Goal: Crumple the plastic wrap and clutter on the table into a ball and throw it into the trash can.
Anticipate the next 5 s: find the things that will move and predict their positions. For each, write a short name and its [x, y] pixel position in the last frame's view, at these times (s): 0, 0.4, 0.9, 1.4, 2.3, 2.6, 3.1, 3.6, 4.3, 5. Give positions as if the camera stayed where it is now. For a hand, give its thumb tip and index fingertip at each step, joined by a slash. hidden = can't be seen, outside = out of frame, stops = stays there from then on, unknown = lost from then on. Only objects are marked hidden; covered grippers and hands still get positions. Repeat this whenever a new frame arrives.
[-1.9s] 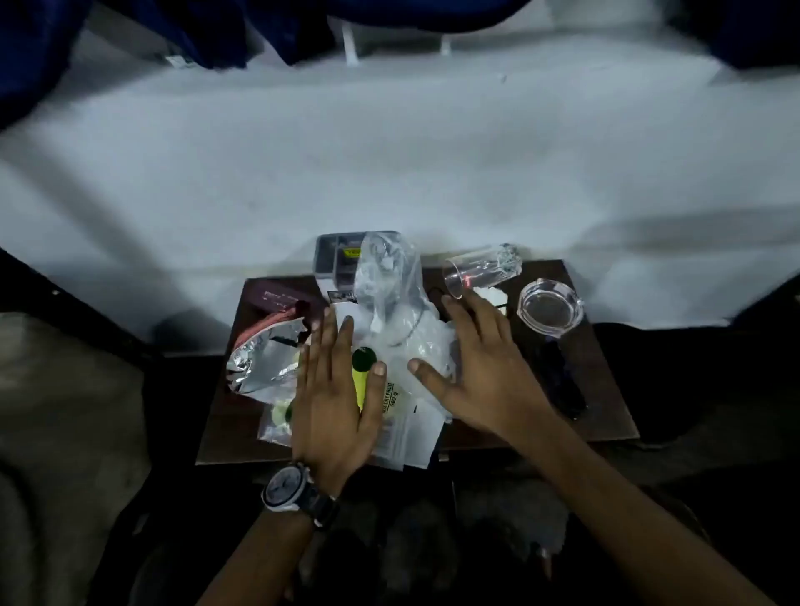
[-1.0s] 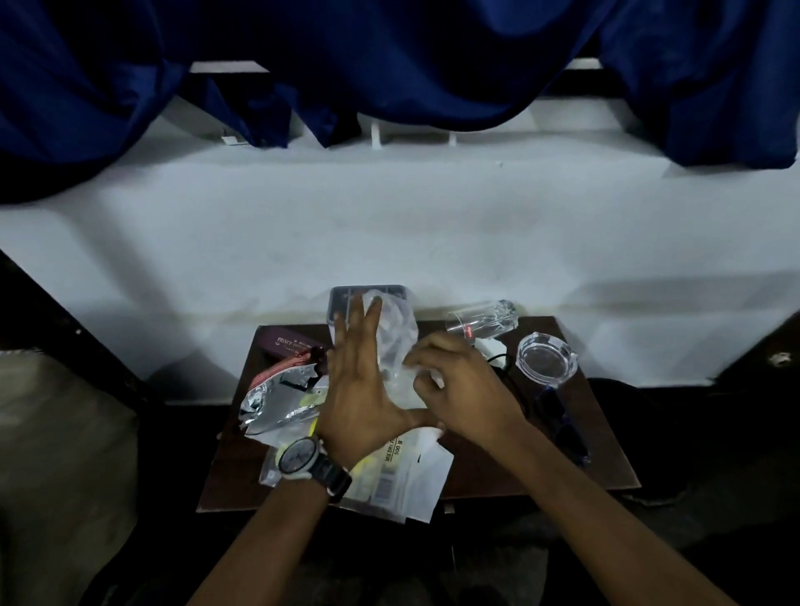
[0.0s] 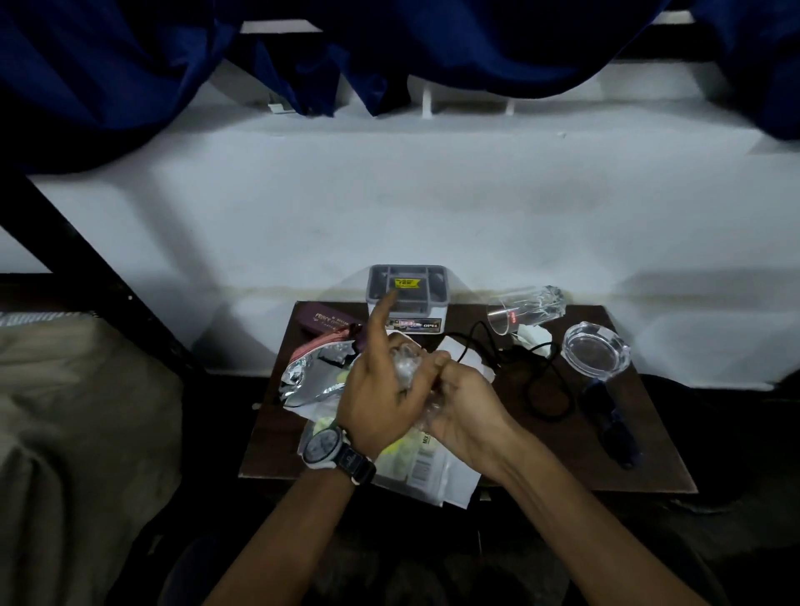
clear plastic wrap: [408, 369] [294, 327] [265, 357] [293, 329] [270, 318] [280, 318] [363, 326] [399, 314] [424, 313] [529, 303]
red and silver foil wrapper: [315, 369] [315, 369] [299, 375] [312, 317] [300, 339] [308, 327] [386, 306] [433, 291] [463, 290] [602, 280]
plastic pouch with yellow and green label: [398, 452] [398, 452] [398, 452] [398, 452] [381, 412] [401, 390] [412, 357] [426, 336] [449, 345] [551, 283]
small crumpled white tissue: [534, 339] [534, 339] [534, 339] [534, 339] [534, 339] [534, 339] [534, 339] [534, 339] [539, 358] [547, 387]
left hand: [443, 346]/[392, 284] [305, 296]/[249, 238] [278, 333]/[247, 284] [330, 297]/[263, 275] [298, 303]/[248, 265] [310, 299]/[265, 267] [409, 299]/[329, 264] [429, 300]/[363, 246] [459, 310]/[411, 253] [574, 288]/[534, 232]
right hand: [419, 364]/[385, 360] [329, 410]/[349, 330] [330, 379]/[314, 360] [342, 321]/[320, 301] [382, 459]/[372, 431] [436, 376]/[401, 348] [426, 305]/[396, 311] [495, 306]/[493, 289] [540, 301]/[536, 294] [580, 330]/[561, 302]

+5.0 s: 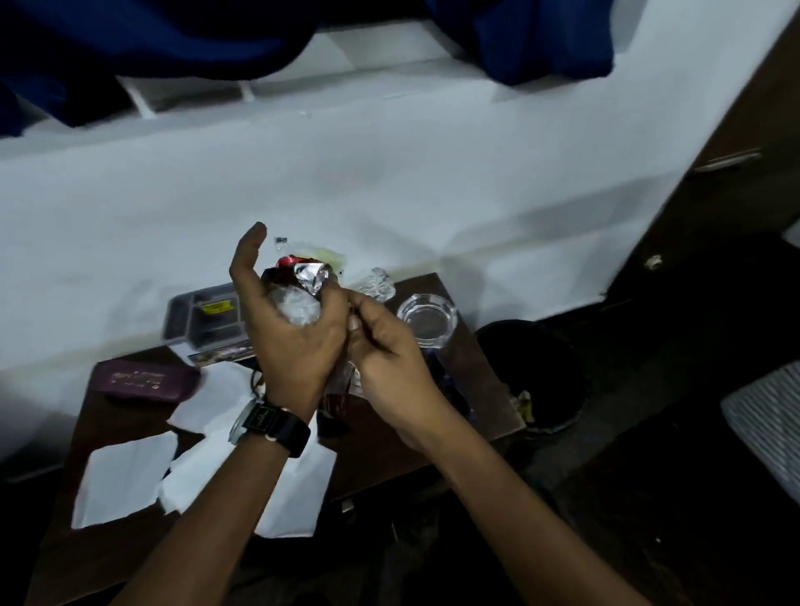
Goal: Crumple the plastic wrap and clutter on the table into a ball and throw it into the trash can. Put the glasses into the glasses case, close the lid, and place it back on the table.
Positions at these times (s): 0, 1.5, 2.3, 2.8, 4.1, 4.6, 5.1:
clear plastic wrap: [296, 306] [505, 374] hidden hidden hidden hidden hidden
red and silver foil wrapper: [308, 274] [501, 358] hidden hidden hidden hidden hidden
plastic pouch with yellow and green label: [328, 275] [529, 354] [515, 375] [520, 374] hidden hidden hidden
maroon glasses case: [144, 380] [144, 380] [144, 380] [144, 380] [144, 380] [144, 380] [117, 380]
left hand: [326, 281]/[263, 231] [517, 342]/[497, 319] [523, 341]/[497, 321] [523, 342]/[499, 321] [203, 393]/[193, 364] [86, 411]/[102, 403] [73, 422]/[79, 410]
right hand: [347, 321]/[326, 296] [508, 382]/[519, 360] [497, 386]/[509, 380] [495, 395]/[498, 383] [332, 379]/[324, 367] [139, 391]/[147, 386] [135, 397]/[131, 369]

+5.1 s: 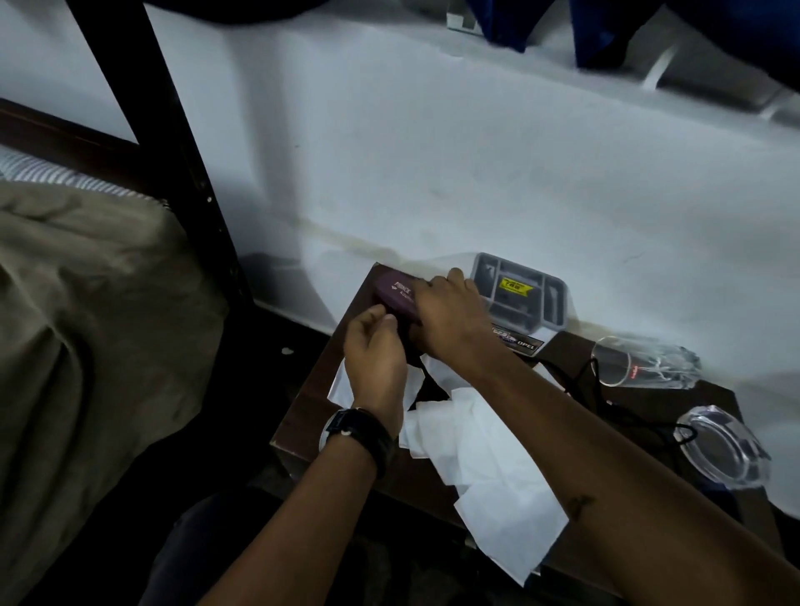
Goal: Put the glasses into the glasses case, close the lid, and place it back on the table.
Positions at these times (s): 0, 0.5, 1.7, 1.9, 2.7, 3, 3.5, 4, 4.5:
maroon glasses case: [410, 297] [540, 381] [636, 444] [615, 429] [636, 407] [625, 404] [591, 379] [639, 434] [680, 461]
blue sunglasses: [727, 545] [727, 545] [727, 545] [727, 545] [727, 545] [727, 545] [727, 545] [723, 542] outside
left hand: [389, 319]/[388, 308] [547, 424]/[523, 340] [694, 516]/[642, 417] [661, 479]/[632, 415] [649, 462]/[597, 373] [604, 465]/[583, 362] [584, 433]/[573, 364] [570, 394]/[606, 404] [618, 423]/[648, 434]
right hand: [416, 322]/[422, 294] [569, 431]/[556, 356] [684, 503]/[678, 433] [662, 477]/[663, 413] [698, 445]/[710, 399] [725, 382]/[676, 411] [776, 452]/[764, 475] [724, 546]/[756, 542] outside

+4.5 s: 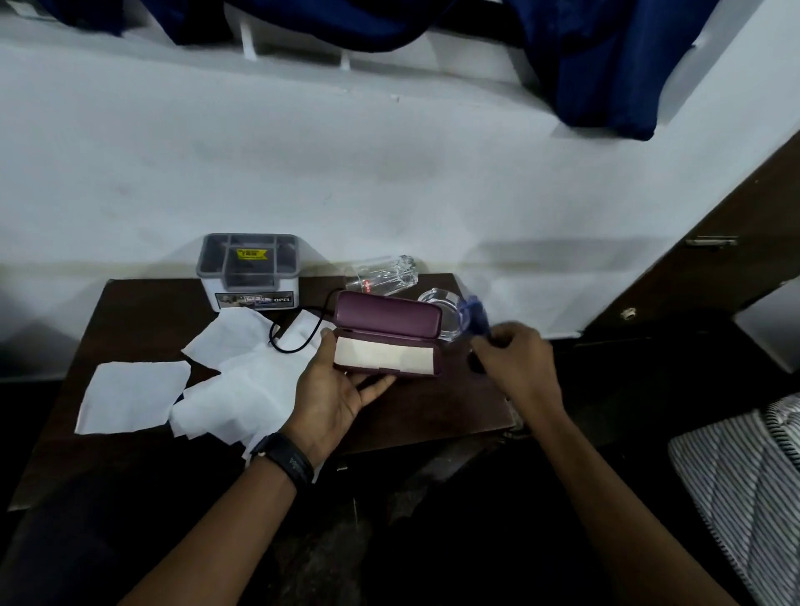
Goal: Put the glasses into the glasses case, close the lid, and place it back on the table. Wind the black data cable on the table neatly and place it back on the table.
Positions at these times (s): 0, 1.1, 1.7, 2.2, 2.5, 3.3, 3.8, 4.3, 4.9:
maroon glasses case: [386, 335] [351, 319] [344, 327] [342, 328] [312, 330] [121, 276] [145, 286] stops
blue sunglasses: [476, 325] [334, 338] hidden hidden hidden hidden hidden hidden hidden
left hand: [332, 328]/[365, 326] [298, 315]/[327, 310] [310, 331]/[314, 326] [306, 333]/[283, 311] [281, 331]/[257, 315] [177, 382]/[147, 358] [180, 378]/[151, 350] [162, 381]/[149, 350] [252, 381]/[247, 348]
right hand: [477, 340]/[481, 349] [423, 284]/[388, 306] [379, 317]/[377, 318] [375, 322]/[375, 316] [328, 362]/[324, 299] [142, 295]/[134, 261] [164, 303]/[150, 263] [167, 275]/[155, 238] [355, 342]/[347, 329]

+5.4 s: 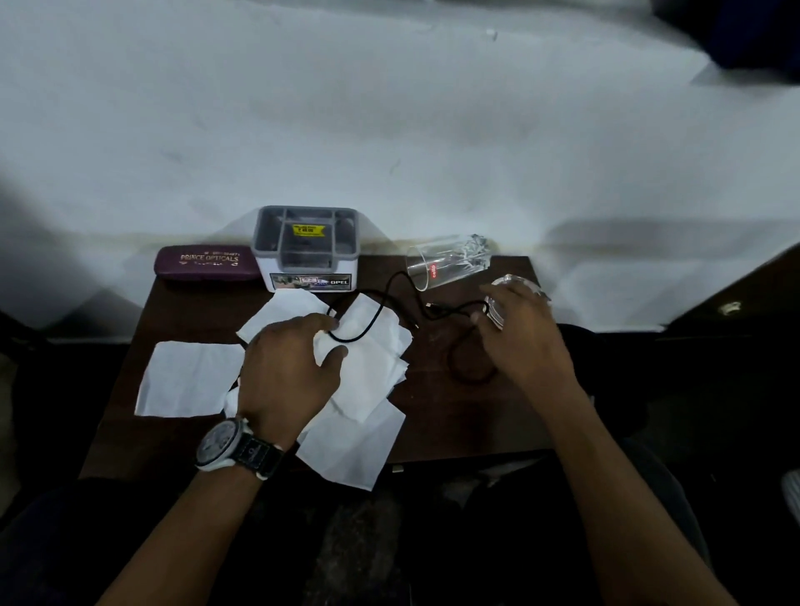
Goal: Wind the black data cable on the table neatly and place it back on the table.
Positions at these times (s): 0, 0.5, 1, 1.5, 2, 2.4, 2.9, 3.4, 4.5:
black data cable: [431, 312] [450, 297] [477, 203] [524, 126] [607, 50] outside outside outside outside
left hand: [343, 350]/[335, 324] [353, 334]/[364, 296] [383, 282]/[341, 217] [459, 221]/[420, 123] unknown
right hand: [479, 318]/[482, 291] [494, 274]/[485, 263] [638, 56]/[627, 39] unknown

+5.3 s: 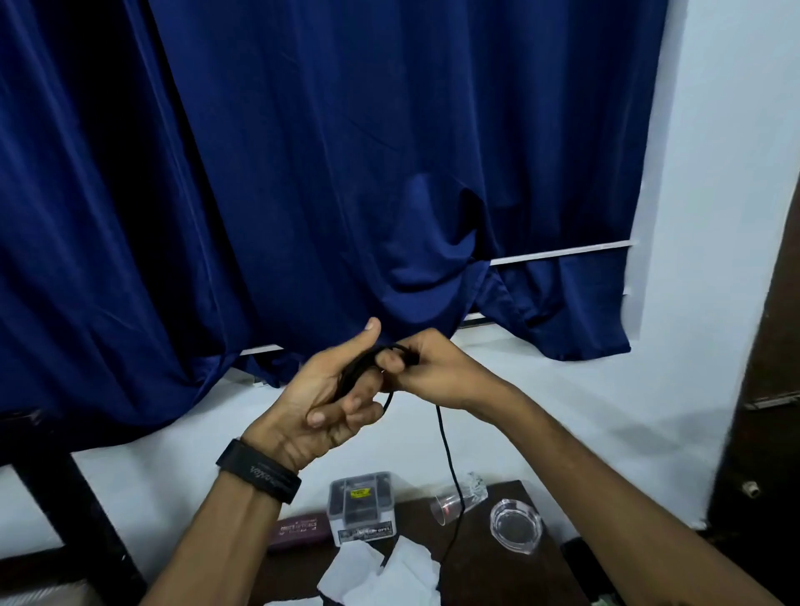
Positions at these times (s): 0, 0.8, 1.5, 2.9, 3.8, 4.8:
black data cable: [378, 365] [354, 374] [363, 378] [344, 377] [381, 387] [383, 404]
left hand: [369, 314]/[398, 374] [317, 313]/[378, 312] [360, 330]/[410, 386] [341, 337]/[359, 329] [344, 332]/[351, 389] [362, 358]/[369, 362]
right hand: [371, 381]/[378, 391] [383, 371]/[378, 399] [385, 342]/[389, 350] [366, 419]/[393, 430] [393, 360]/[369, 359] [404, 386]/[382, 389]

